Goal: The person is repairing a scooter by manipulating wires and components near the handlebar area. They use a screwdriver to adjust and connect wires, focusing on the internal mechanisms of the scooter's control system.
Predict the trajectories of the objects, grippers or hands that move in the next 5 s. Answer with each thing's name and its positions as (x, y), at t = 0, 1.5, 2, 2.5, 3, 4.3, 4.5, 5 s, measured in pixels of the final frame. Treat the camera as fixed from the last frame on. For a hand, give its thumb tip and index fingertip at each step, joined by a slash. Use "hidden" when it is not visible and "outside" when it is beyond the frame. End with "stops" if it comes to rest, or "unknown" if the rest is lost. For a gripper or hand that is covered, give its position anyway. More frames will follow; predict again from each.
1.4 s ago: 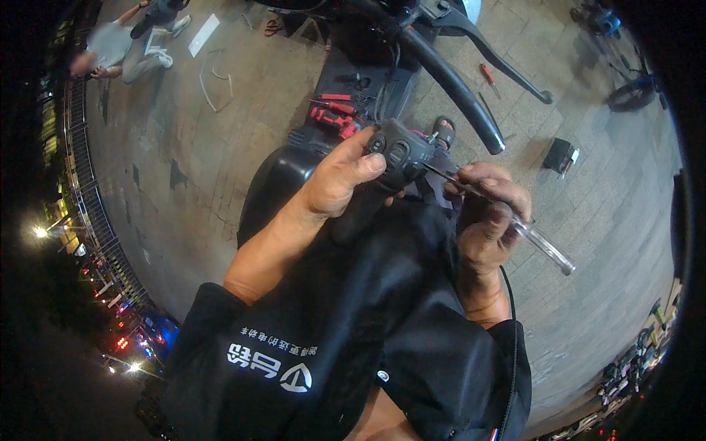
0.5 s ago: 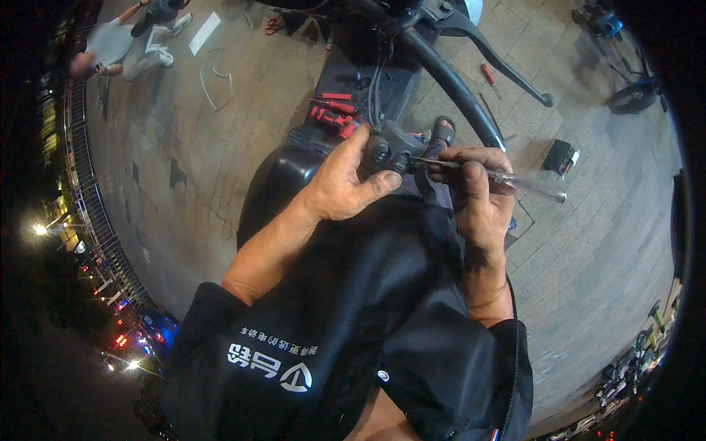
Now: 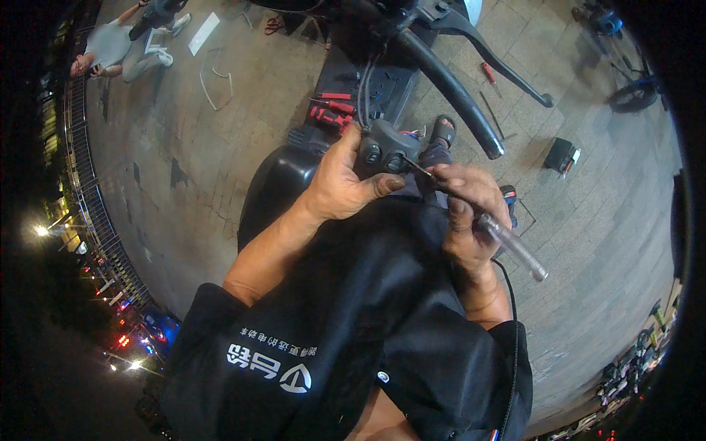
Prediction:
black throttle grip with switch housing: (383, 166) (383, 167) (384, 170) (388, 163) (392, 159) (379, 151) (383, 154) (377, 154)
clear-handled screwdriver: (479, 217) (464, 232) (451, 236) (422, 225) (414, 189) (408, 165) (413, 167) (405, 169)
left hand: (403, 185)/(391, 129) (389, 142)/(401, 118) (403, 128)/(425, 123) (376, 102)/(402, 111) (375, 102)/(403, 111) (375, 115)/(386, 115) (379, 118)/(390, 121) (368, 112)/(387, 115)
right hand: (448, 195)/(449, 183) (429, 208)/(423, 185) (457, 215)/(460, 189) (417, 208)/(415, 168) (417, 197)/(411, 161) (410, 174)/(398, 156) (413, 171)/(402, 152) (407, 167)/(391, 161)

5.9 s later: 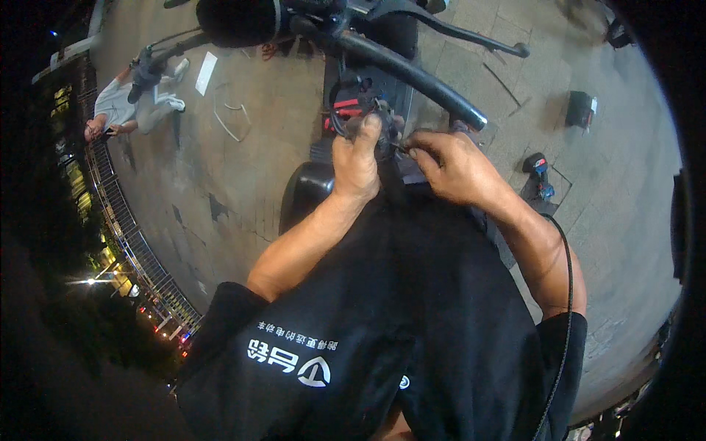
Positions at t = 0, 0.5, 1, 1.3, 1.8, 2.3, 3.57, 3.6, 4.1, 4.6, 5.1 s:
black throttle grip with switch housing: (386, 150) (383, 151) (375, 157) (366, 169) (343, 179) (337, 177) (345, 180) (346, 180) (351, 179) (347, 176) (345, 179)
clear-handled screwdriver: (413, 153) (411, 152) (415, 171) (400, 173) (390, 160) (393, 153) (400, 169) (400, 168) (391, 165) (406, 188) (452, 193)
left hand: (374, 116)/(386, 112) (359, 111)/(384, 107) (322, 110)/(375, 98) (316, 135)/(356, 115) (289, 138)/(345, 124) (285, 135)/(343, 127) (290, 141)/(343, 137) (290, 141)/(344, 136) (297, 141)/(348, 142) (296, 141)/(341, 139) (286, 146)/(338, 140)
right hand: (416, 153)/(411, 146) (407, 152)/(399, 153) (392, 187)/(398, 142) (384, 192)/(386, 147) (398, 164)/(376, 140) (400, 161)/(385, 139) (368, 197)/(372, 157) (368, 197)/(372, 157) (383, 186)/(384, 151) (415, 212)/(397, 192) (427, 222)/(419, 188)

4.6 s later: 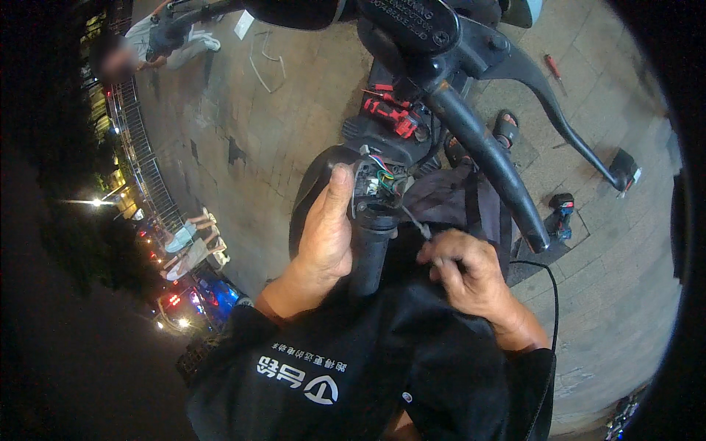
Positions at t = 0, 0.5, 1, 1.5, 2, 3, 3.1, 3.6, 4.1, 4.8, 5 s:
black throttle grip with switch housing: (375, 216) (372, 216) (378, 219) (384, 222) stops
clear-handled screwdriver: (432, 243) (474, 295) (453, 251) (452, 251) (455, 258) (461, 243) (462, 243) (472, 249) (475, 245) (468, 262) (438, 255)
left hand: (328, 165)/(379, 166) (316, 165)/(375, 165) (329, 171)/(384, 163) (339, 177)/(392, 170) (348, 179)/(397, 172) (344, 177)/(395, 169) (344, 179)/(394, 170) (333, 172)/(390, 167) (346, 186)/(392, 176) (328, 173)/(386, 163) (330, 171)/(387, 166)
right hand: (433, 268)/(422, 247) (440, 310)/(446, 281) (417, 248)/(429, 228) (418, 246)/(425, 230) (418, 245)/(429, 234) (428, 239)/(434, 226) (429, 238)/(435, 225) (436, 240)/(447, 230) (436, 231)/(448, 220) (443, 237)/(439, 226) (405, 269)/(424, 239)

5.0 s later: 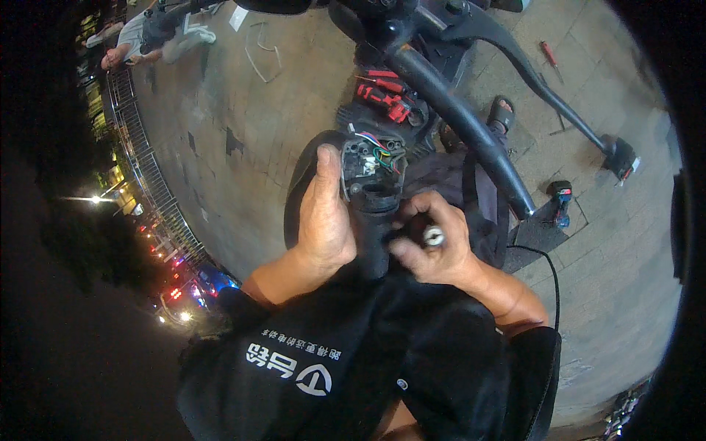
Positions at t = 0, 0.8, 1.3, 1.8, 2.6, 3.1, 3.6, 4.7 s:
black throttle grip with switch housing: (373, 197) (400, 191) (416, 192) (415, 194) (385, 190) (389, 192) (383, 201) (373, 199)
clear-handled screwdriver: (425, 232) (431, 219) (433, 214) (431, 218) (409, 227) (415, 230) (416, 241) (400, 241)
left hand: (313, 146)/(372, 141) (361, 165)/(372, 154) (388, 181)/(385, 168) (384, 186)/(380, 174) (368, 228)/(345, 147) (376, 225)/(356, 155) (324, 177)/(360, 132) (328, 169)/(373, 138)
right hand: (391, 246)/(410, 215) (395, 241)/(406, 196) (399, 229)/(405, 172) (398, 231)/(408, 175) (374, 231)/(410, 185) (380, 233)/(417, 190) (375, 255)/(406, 205) (363, 254)/(400, 204)

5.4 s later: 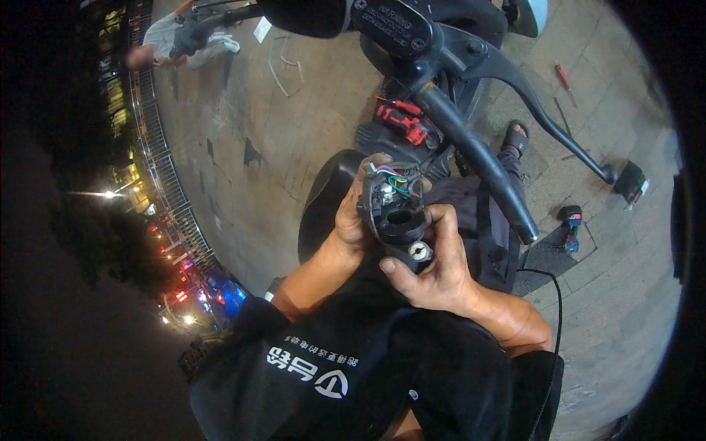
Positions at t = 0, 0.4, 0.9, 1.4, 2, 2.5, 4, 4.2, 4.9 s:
clear-handled screwdriver: (420, 251) (428, 248) (435, 243) (433, 248) (427, 258) (429, 262) (474, 236) (476, 231) (471, 236)
right hand: (383, 262)/(420, 219) (386, 263)/(422, 222) (388, 265)/(414, 225) (386, 268)/(415, 225) (383, 266)/(423, 229) (389, 269)/(420, 221) (454, 239)/(468, 220) (453, 235)/(473, 219) (441, 230)/(458, 221)

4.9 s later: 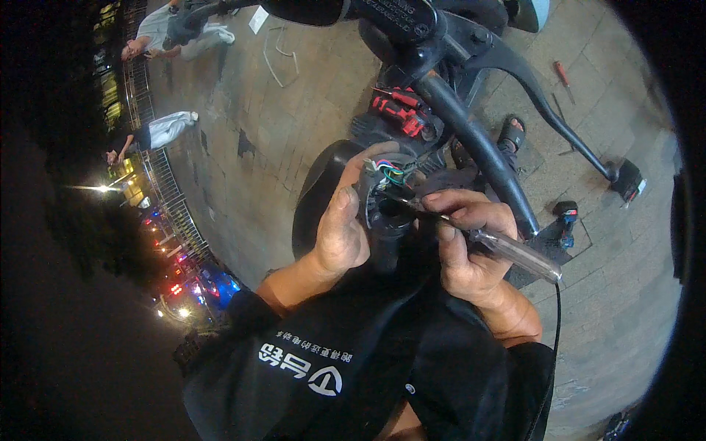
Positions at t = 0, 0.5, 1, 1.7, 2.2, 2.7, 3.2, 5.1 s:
clear-handled screwdriver: (471, 232) (474, 235) (456, 265) (469, 249) (428, 284) (457, 275) (468, 264) (471, 246)
left hand: (339, 184)/(388, 143) (340, 185)/(392, 144) (340, 181)/(395, 146) (344, 180)/(399, 144) (344, 184)/(391, 141) (341, 182)/(400, 147) (335, 180)/(400, 146) (341, 172)/(406, 165)
right hand: (441, 224)/(459, 217) (440, 226)/(456, 220) (419, 244)/(434, 245) (431, 236)/(452, 230) (403, 263)/(408, 247) (418, 252)/(437, 247) (432, 243)/(449, 238) (437, 232)/(451, 235)

